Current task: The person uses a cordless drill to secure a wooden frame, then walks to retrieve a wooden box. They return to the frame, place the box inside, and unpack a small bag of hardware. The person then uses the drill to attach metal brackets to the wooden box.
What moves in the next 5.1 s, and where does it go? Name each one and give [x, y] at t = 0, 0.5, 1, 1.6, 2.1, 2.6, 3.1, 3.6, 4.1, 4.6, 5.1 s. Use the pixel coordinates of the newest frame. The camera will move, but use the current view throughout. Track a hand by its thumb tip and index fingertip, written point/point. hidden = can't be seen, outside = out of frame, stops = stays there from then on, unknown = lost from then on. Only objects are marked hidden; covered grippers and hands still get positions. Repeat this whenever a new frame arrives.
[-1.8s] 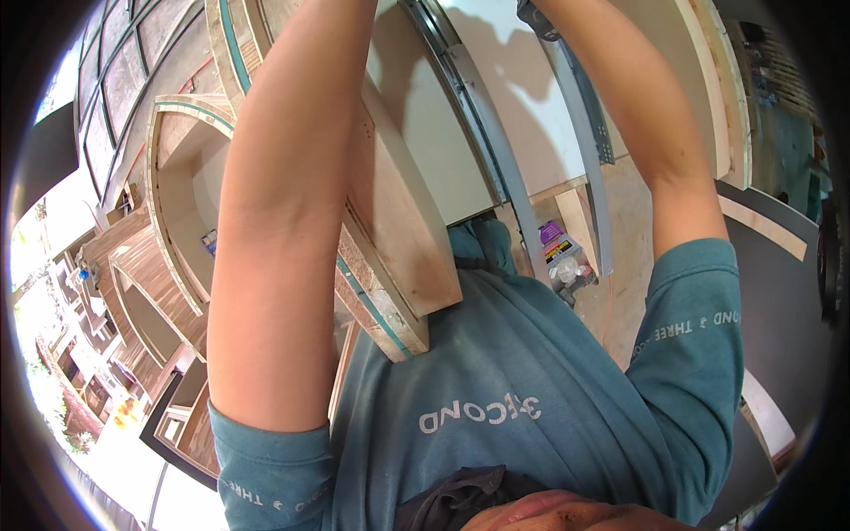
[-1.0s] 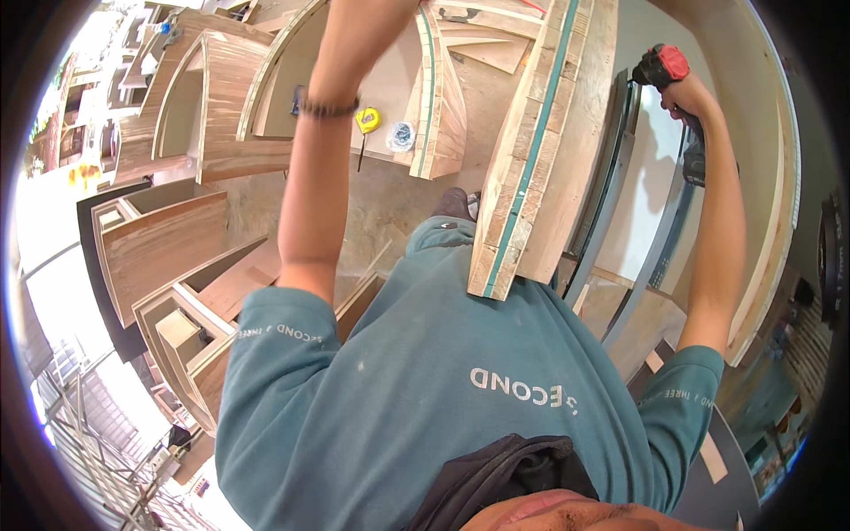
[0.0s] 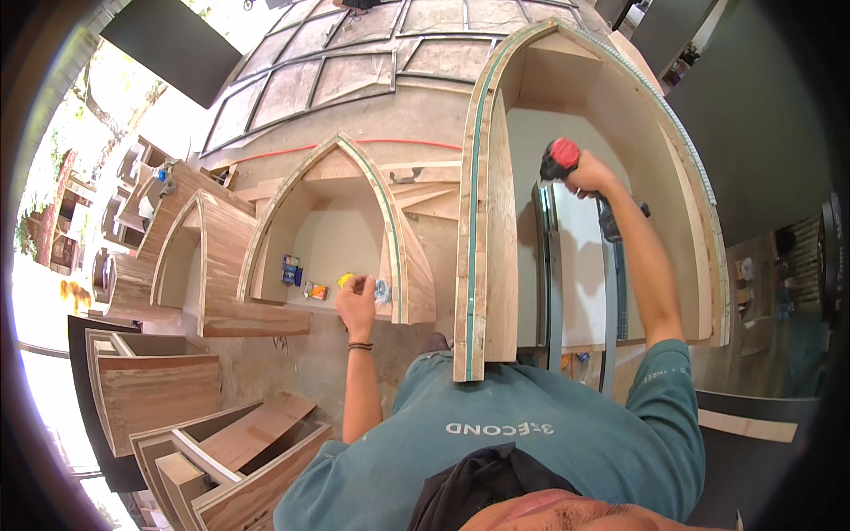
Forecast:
red and black cordless drill: [576, 175] [615, 262] [612, 277] [661, 233] [649, 214] [641, 210] [638, 206] [650, 243] stops
small screw: hidden [439, 198] [491, 201] [582, 138] hidden hidden hidden hidden hidden hidden hidden
left hand: [369, 280]/[365, 278] [415, 201]/[438, 186] [462, 197]/[488, 186] [566, 210]/[583, 212] [578, 233]/[574, 219] [609, 203]/[599, 192] [631, 145]/[614, 151] [629, 146]/[612, 168] [630, 148]/[615, 163] [633, 153]/[621, 168] [636, 153]/[629, 177]
right hand: [571, 184]/[570, 179] [602, 281]/[615, 222] [578, 302]/[594, 239] [630, 250]/[639, 217] [632, 213]/[634, 211] [624, 210]/[625, 208] [624, 199]/[623, 201] [627, 199]/[627, 199] [627, 201]/[627, 202] stops

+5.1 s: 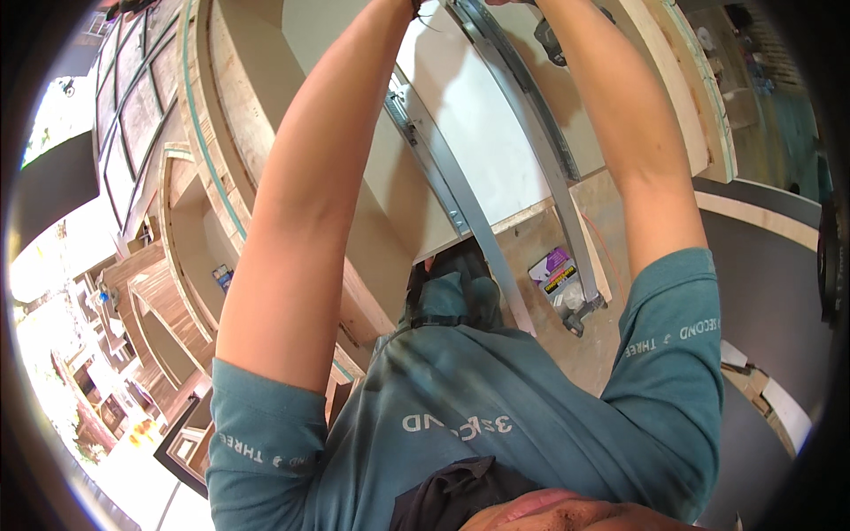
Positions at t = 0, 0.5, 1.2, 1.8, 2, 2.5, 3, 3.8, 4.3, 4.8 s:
red and black cordless drill: [550, 40] outside [123, 449] [194, 276] [221, 260] [232, 249] [230, 261] [219, 276] stops
metal drawer slide: [543, 139] [543, 139] [543, 139] [543, 139] [543, 139] [543, 139] [540, 149] [540, 146] [541, 151] [530, 114]
right hand: outside outside [132, 419]/[97, 401] [293, 428]/[298, 395] [600, 361]/[612, 341] [563, 279]/[565, 274] [584, 276]/[591, 271] [624, 248]/[613, 228] [623, 230]/[604, 204] [603, 173]/[585, 163]

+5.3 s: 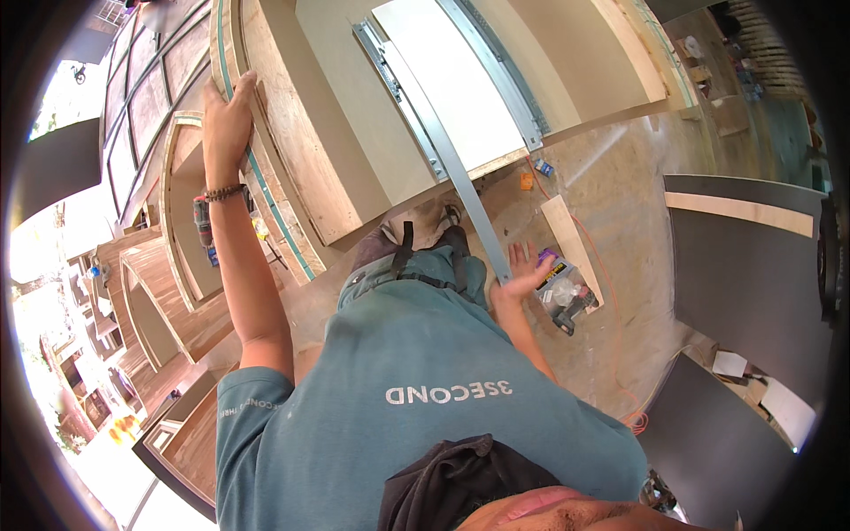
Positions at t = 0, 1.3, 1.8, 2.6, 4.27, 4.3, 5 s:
white-faced wooden board: [452, 82] [467, 67] outside [232, 210] hidden hidden hidden
metal drawer slide: [441, 146] [394, 81] [394, 81] [394, 81] [394, 81] [394, 81] hidden
left hand: [251, 70]/[229, 75] [258, 69]/[237, 85] [199, 158]/[214, 128] [230, 228]/[249, 214] [283, 232]/[272, 222] [294, 234]/[281, 223] [542, 183]/[530, 180]
right hand: [552, 257]/[527, 237] [524, 122]/[521, 118] [553, 186]/[579, 143] [243, 285]/[251, 261] [449, 240]/[456, 238] [460, 239]/[466, 237] [640, 192]/[635, 193]

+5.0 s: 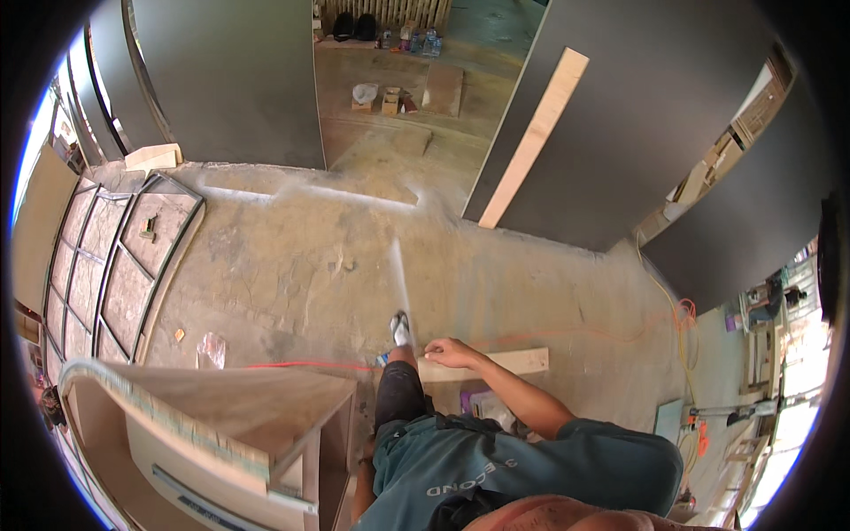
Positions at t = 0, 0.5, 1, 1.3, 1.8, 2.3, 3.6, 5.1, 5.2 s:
left hand: [379, 419]/[375, 419] [355, 261]/[353, 270] [372, 137]/[370, 144] [401, 104]/[399, 109] [442, 44]/[439, 48] [465, 14]/[463, 19] outside outside outside
right hand: [426, 357]/[428, 354] [477, 264]/[480, 271] [448, 169]/[455, 174] [460, 78]/[460, 81] [492, 47]/[493, 53] [510, 46]/[510, 48] [511, 3]/[512, 4] outside outside

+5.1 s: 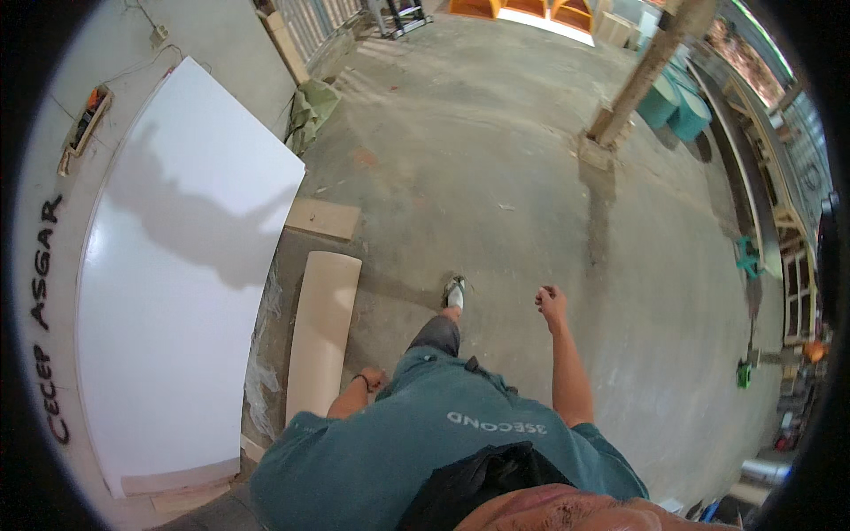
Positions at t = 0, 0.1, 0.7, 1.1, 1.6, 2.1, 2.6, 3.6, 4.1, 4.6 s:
left hand: [384, 373]/[383, 380] [388, 340]/[384, 349] [476, 131]/[470, 140] [499, 99]/[494, 108] [533, 28]/[529, 32] [559, 38]/[555, 40] [587, 9]/[585, 12] [604, 5]/[602, 8] [623, 18]/[624, 21] [632, 18]/[634, 20]
right hand: [540, 290]/[540, 291] [535, 282]/[535, 285] [565, 222]/[566, 232] [583, 69]/[583, 74] [588, 99]/[590, 108] [612, 31]/[612, 34] [625, 48]/[625, 51] [625, 13]/[625, 16] [605, 2]/[606, 2] [601, 0]/[602, 1]

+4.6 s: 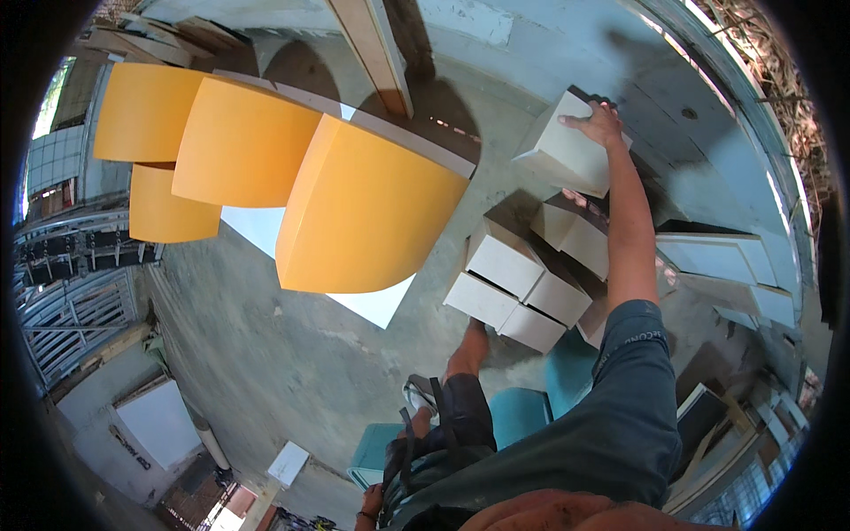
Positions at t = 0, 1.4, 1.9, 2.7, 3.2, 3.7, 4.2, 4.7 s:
tall beige wooden box: [574, 143] [569, 357] [281, 433] [199, 423] [194, 420] [196, 436] [202, 454] [213, 467]
left hand: [382, 483]/[384, 484] [371, 472]/[431, 441] [274, 504]/[284, 487] [243, 467]/[242, 456] [279, 480]/[280, 474] [254, 459]/[259, 457] [252, 477]/[255, 475] [254, 492]/[255, 490]

